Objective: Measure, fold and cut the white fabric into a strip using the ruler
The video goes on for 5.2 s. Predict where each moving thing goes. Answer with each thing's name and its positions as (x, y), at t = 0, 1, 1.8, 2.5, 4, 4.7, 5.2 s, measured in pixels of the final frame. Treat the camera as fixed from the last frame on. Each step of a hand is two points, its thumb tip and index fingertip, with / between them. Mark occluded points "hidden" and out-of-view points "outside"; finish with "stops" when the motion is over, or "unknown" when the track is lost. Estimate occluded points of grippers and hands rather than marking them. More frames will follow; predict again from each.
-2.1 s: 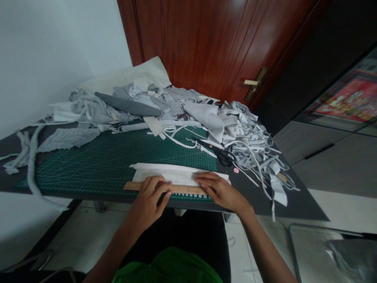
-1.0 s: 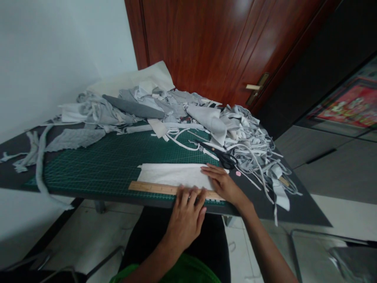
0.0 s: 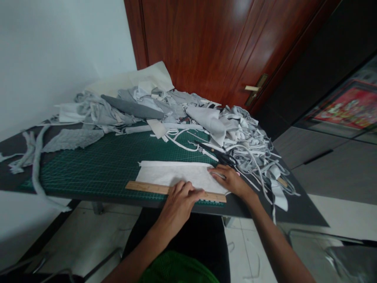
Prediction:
wooden ruler: (175, 192) (156, 184) (156, 184) (157, 184) (158, 184) (163, 187) (165, 188)
white fabric piece: (180, 175) (170, 171) stops
left hand: (194, 198)/(205, 194) (182, 190)/(185, 191) (185, 184)/(198, 172) (186, 184)/(197, 170) (195, 199)/(199, 194) (201, 201)/(204, 198) (205, 200)/(207, 199)
right hand: (212, 174)/(207, 172) (207, 170)/(201, 167) (207, 169)/(201, 165) (211, 168)/(205, 165) (213, 195)/(211, 197) (219, 194)/(215, 200) (222, 192)/(216, 194)

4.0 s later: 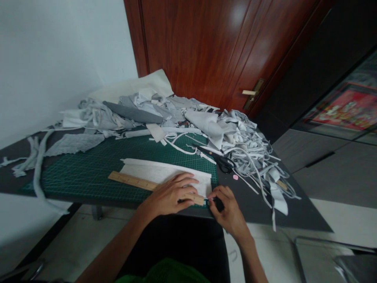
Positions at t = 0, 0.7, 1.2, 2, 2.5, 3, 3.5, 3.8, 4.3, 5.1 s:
wooden ruler: (156, 187) (160, 190) (162, 191) (163, 192) (162, 195) (159, 194) (160, 197) (163, 196) (184, 171) (164, 165)
left hand: (193, 203)/(197, 197) (199, 204)/(201, 202) (202, 204)/(204, 203) (169, 189)/(171, 189) (144, 189)/(146, 189) (135, 188)/(136, 185) (134, 188)/(136, 184) (131, 187)/(136, 184) (131, 186)/(137, 180) (193, 191)/(197, 188)
right hand: (211, 199)/(208, 201) (216, 198)/(212, 204) (220, 195)/(214, 197) (209, 197)/(208, 201) (209, 198)/(209, 202) (197, 208)/(191, 198) (192, 209)/(189, 203) (196, 207)/(188, 201) (220, 189)/(215, 187) (195, 174)/(188, 175)

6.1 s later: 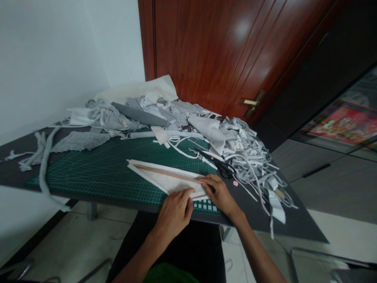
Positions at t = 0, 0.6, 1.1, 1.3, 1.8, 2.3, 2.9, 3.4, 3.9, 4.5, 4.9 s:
wooden ruler: (174, 175) (178, 180) (176, 180) (176, 181) (176, 187) (175, 190) (169, 192) (169, 191) (168, 187) (165, 190) (167, 198)
white fabric piece: (171, 183) (172, 182) (170, 185) (170, 185) (170, 180) (170, 181) (165, 183) (165, 179) (164, 174) (165, 175) (168, 176)
left hand: (190, 200)/(195, 196) (194, 194)/(195, 194) (189, 208)/(204, 205) (186, 211)/(201, 208) (187, 212)/(202, 209) (181, 207)/(195, 202) (163, 179)/(166, 178) (166, 171)/(167, 173) (165, 166)/(167, 166) (188, 193)/(188, 197) (182, 203)/(187, 200)
right hand: (204, 185)/(197, 182) (206, 191)/(201, 191) (203, 189)/(198, 186) (204, 190)/(199, 188) (206, 201)/(199, 202) (207, 206)/(200, 204) (208, 204)/(200, 203) (205, 201)/(198, 201) (203, 198)/(197, 197) (203, 204)/(195, 199) (204, 212)/(196, 200)

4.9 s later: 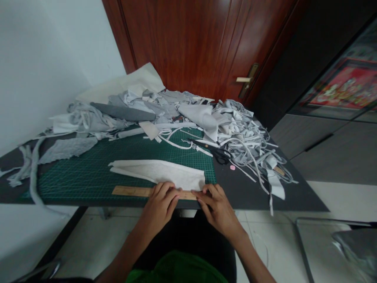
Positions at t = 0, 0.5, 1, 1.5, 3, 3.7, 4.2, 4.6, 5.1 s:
wooden ruler: (161, 193) (161, 194) (153, 200) (155, 173) (157, 183) (156, 184) (156, 186) (155, 189) (155, 191)
left hand: (177, 196)/(182, 192) (180, 201)/(183, 193) (164, 206)/(170, 200) (165, 180)/(175, 178) (172, 171)/(181, 175) (177, 179)/(183, 176) (175, 180)/(182, 177) (174, 182)/(182, 177) (170, 184)/(183, 177)
right hand: (200, 201)/(191, 191) (202, 198)/(197, 187) (205, 192)/(201, 193) (209, 193)/(201, 192) (192, 189)/(185, 189) (192, 193)/(184, 191) (191, 193)/(183, 190) stops

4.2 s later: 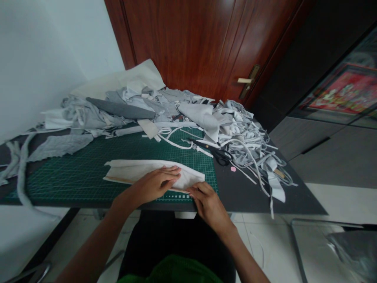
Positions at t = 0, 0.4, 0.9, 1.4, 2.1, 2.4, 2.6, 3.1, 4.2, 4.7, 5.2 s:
wooden ruler: (154, 187) (154, 190) (153, 193) (153, 190) (153, 187) (153, 186) (152, 185) (155, 178) (162, 172) (163, 173) (164, 175)
left hand: (175, 181)/(181, 178) (174, 183)/(182, 178) (170, 185)/(183, 178) (174, 183)/(172, 191) (174, 180)/(176, 183) (173, 180)/(172, 186) (173, 180)/(173, 185) (168, 173)/(174, 174) (157, 168)/(164, 167) (154, 165)/(157, 164) (161, 169)/(162, 168)
right hand: (192, 195)/(183, 192) (193, 196)/(183, 194) (192, 198)/(183, 195) (192, 196)/(183, 193) (194, 194)/(184, 192) (194, 193)/(185, 191) (195, 190)/(184, 187) (196, 185)/(187, 182) (196, 181)/(187, 178) (200, 181)/(191, 178) (184, 182)/(177, 181)

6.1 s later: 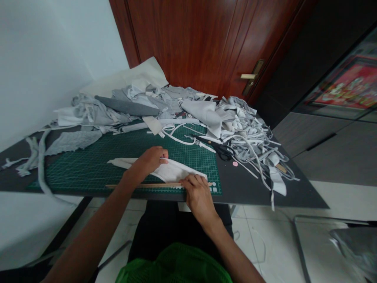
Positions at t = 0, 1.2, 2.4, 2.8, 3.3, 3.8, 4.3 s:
wooden ruler: (160, 186) (171, 172) (162, 184) (164, 184) (169, 175) (170, 181) (163, 184)
white fabric piece: (160, 168) (160, 167) (158, 175) (158, 174) (156, 174) (156, 175) (155, 177)
left hand: (166, 161)/(165, 162) (144, 176)/(153, 174) (175, 168)/(171, 168) (166, 176)/(172, 178) (162, 190)/(172, 183) (164, 191)/(169, 189) (175, 173)/(176, 173)
right hand: (188, 187)/(176, 183) (195, 180)/(184, 173) (194, 190)/(181, 183) (193, 188)/(182, 181) (195, 182)/(184, 177) (193, 186)/(184, 179) (191, 191)/(183, 185)

